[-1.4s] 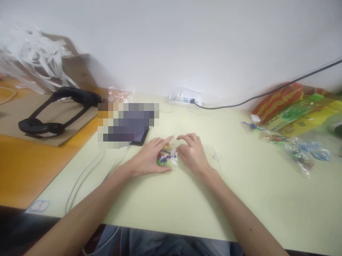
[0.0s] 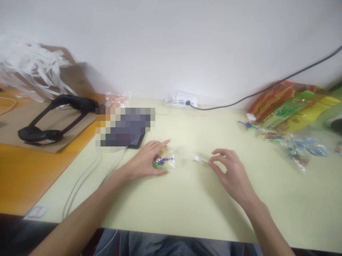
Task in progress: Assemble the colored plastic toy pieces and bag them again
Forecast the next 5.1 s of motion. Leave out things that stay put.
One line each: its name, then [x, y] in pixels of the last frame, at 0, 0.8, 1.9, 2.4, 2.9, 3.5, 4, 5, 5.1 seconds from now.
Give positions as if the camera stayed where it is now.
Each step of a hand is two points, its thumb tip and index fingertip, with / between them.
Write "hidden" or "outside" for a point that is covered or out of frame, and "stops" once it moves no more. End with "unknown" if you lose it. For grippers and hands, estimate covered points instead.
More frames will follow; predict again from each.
clear plastic bag of colored toy pieces: [166, 159] [165, 160] [189, 155] [191, 159] [188, 160] [192, 165] stops
white plastic toy piece: [198, 159] [172, 157] hidden hidden hidden hidden hidden hidden hidden
left hand: [168, 171]/[172, 141] [170, 172]/[174, 143] [183, 139]/[182, 142] [183, 140]/[180, 145] [183, 140]/[180, 145] [187, 141]/[183, 146] [182, 140]/[184, 141] [189, 145]/[184, 139] [188, 146]/[184, 140]
right hand: [212, 163]/[211, 165] [176, 157]/[173, 156] [205, 143]/[204, 145] [208, 143]/[214, 138] [199, 144]/[197, 144] [201, 145]/[198, 144] [205, 146]/[202, 147] [202, 146]/[203, 147] [202, 146]/[202, 146]

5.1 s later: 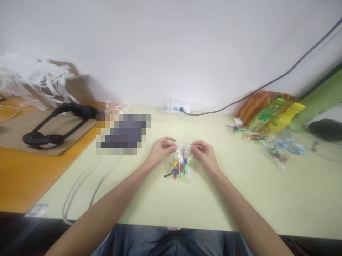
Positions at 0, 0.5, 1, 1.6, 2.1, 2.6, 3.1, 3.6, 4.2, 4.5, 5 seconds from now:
clear plastic bag of colored toy pieces: [180, 164] [179, 165] [179, 168] [178, 168] [174, 150] [168, 136] [163, 124] stops
clear plastic toy bag: [275, 154] [275, 154] [275, 154] [275, 154] [275, 154] [275, 154] [275, 150] [253, 156] [193, 159] [186, 156] [189, 151]
black plastic toy piece: hidden hidden hidden hidden hidden hidden hidden hidden hidden [184, 151] [188, 145]
left hand: [179, 147]/[176, 142] [181, 148]/[180, 145] [182, 151]/[182, 152] [179, 150]/[179, 152] [165, 135]/[166, 130] [167, 141]/[168, 135] [166, 138]/[164, 131] [178, 153]/[179, 141] [188, 166]/[190, 150] [184, 158]/[184, 146] [182, 153]/[184, 143]
right hand: [190, 146]/[191, 146] [187, 149]/[187, 152] [185, 152]/[185, 154] [188, 152]/[187, 152] [187, 141]/[189, 142] unknown

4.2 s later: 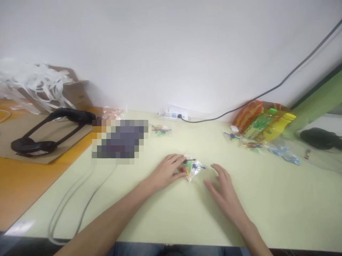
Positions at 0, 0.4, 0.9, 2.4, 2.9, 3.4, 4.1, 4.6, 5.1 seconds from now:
clear plastic toy bag: [192, 169] [185, 165] [188, 160] [177, 173] [180, 172] [183, 157] [186, 166] [194, 165] [183, 151]
blue plastic toy piece: hidden hidden hidden hidden hidden hidden [178, 172] [200, 177] [199, 173]
white plastic toy piece: hidden hidden [193, 165] [171, 179] [174, 180] [174, 157] [181, 163] [201, 169] [203, 166]
red plastic toy piece: hidden hidden [182, 163] hidden hidden [182, 148] [186, 158] [204, 165] [204, 165]
black plastic toy piece: hidden [183, 159] [187, 153] [175, 173] [180, 170] hidden hidden hidden [205, 175]
green plastic toy piece: hidden hidden [189, 159] [173, 179] [177, 177] [179, 156] hidden hidden [200, 170]
left hand: [187, 175]/[189, 159] [182, 167]/[183, 154] [180, 161]/[183, 151] [181, 158]/[183, 154] [182, 159]/[181, 150] [173, 148]/[175, 148] [178, 149]/[180, 152] [192, 146]/[190, 155] [182, 134]/[174, 144]
right hand: [207, 181]/[209, 166] [187, 162]/[188, 160] [194, 157]/[194, 157] [192, 163]/[189, 155] [188, 163]/[191, 163] [196, 157]/[200, 157] [204, 175]/[198, 162] [212, 164]/[207, 161] [213, 156]/[212, 160]

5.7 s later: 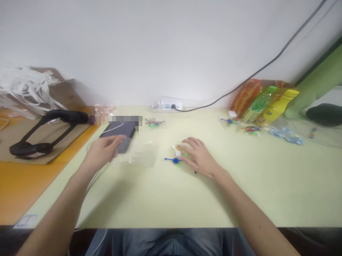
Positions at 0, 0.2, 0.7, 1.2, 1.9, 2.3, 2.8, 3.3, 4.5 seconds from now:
clear plastic toy bag: [138, 152] [141, 158] [160, 152] [162, 143] [165, 141] [162, 138] [160, 139] [167, 137] [156, 136]
blue plastic toy piece: [175, 161] [173, 158] [177, 162] [177, 161] [179, 161] [179, 161] [179, 161] [179, 161] [166, 151]
black plastic toy piece: [195, 163] [194, 163] [191, 163] [190, 160] stops
yellow plastic toy piece: [183, 151] [180, 149] [180, 149] [177, 146] stops
left hand: [124, 137]/[125, 139] [121, 144]/[118, 135] [160, 157]/[163, 142] [163, 150]/[166, 138] [161, 140]/[162, 141] [162, 121]/[162, 119] [174, 153]/[179, 144] [165, 147]/[171, 140] [165, 153]/[166, 151]
right hand: [181, 158]/[177, 148] [176, 162]/[172, 154] [184, 162]/[178, 160] [184, 162]/[178, 160] [183, 162]/[178, 160] [184, 162]/[178, 160] [184, 162]/[178, 160] [183, 163]/[179, 161] [179, 159]/[175, 153]

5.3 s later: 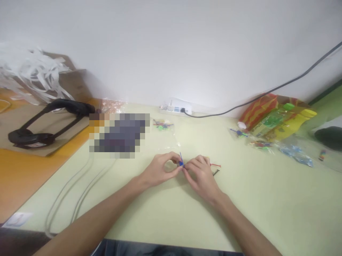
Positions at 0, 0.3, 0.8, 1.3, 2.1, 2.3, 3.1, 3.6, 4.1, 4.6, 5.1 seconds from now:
blue plastic toy piece: [181, 163] [183, 164] [182, 164] [181, 165] [172, 165] stops
white plastic toy piece: hidden hidden hidden hidden hidden hidden [197, 169] [202, 166] [214, 159] [198, 165] [201, 161]
left hand: [180, 168]/[181, 164] [181, 168]/[182, 165] [181, 169]/[183, 165] [178, 167]/[180, 164] [170, 168]/[174, 165] [171, 169]/[175, 164] [174, 171]/[178, 161] [178, 175]/[179, 163] [177, 173]/[176, 163] [185, 177]/[191, 159] [194, 169]/[204, 166]
right hand: [184, 169]/[184, 174] [187, 168]/[188, 176] [186, 167]/[188, 179] [187, 166]/[189, 178] [180, 163]/[184, 172] [197, 156]/[199, 166] [199, 170]/[194, 167] [203, 168]/[201, 167] [218, 159]/[217, 160] [200, 166]/[200, 166] [200, 163]/[197, 159]

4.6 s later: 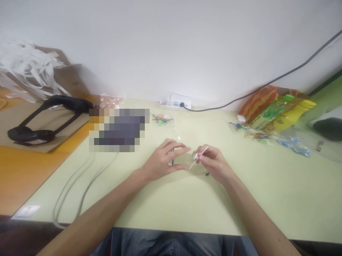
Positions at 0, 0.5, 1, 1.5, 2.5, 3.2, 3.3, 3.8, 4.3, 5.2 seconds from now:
white plastic toy piece: [197, 156] [200, 152] [194, 157] [191, 155] [192, 156] [183, 155] [181, 148] [181, 156] stops
left hand: [186, 168]/[191, 151] [194, 161]/[203, 157] [191, 160]/[195, 155] [188, 159]/[192, 154] [189, 158]/[192, 157] [182, 156]/[185, 155] [179, 151]/[183, 149] [182, 157]/[183, 155] [181, 160]/[183, 156] [181, 160]/[185, 154]
right hand: [199, 157]/[199, 157] [199, 155]/[196, 151] [193, 161]/[193, 153] [192, 160]/[193, 158] [193, 159]/[197, 166] [204, 156]/[207, 162] [206, 154]/[208, 161] [189, 161]/[191, 168] [183, 162]/[187, 170] [188, 161]/[190, 170]

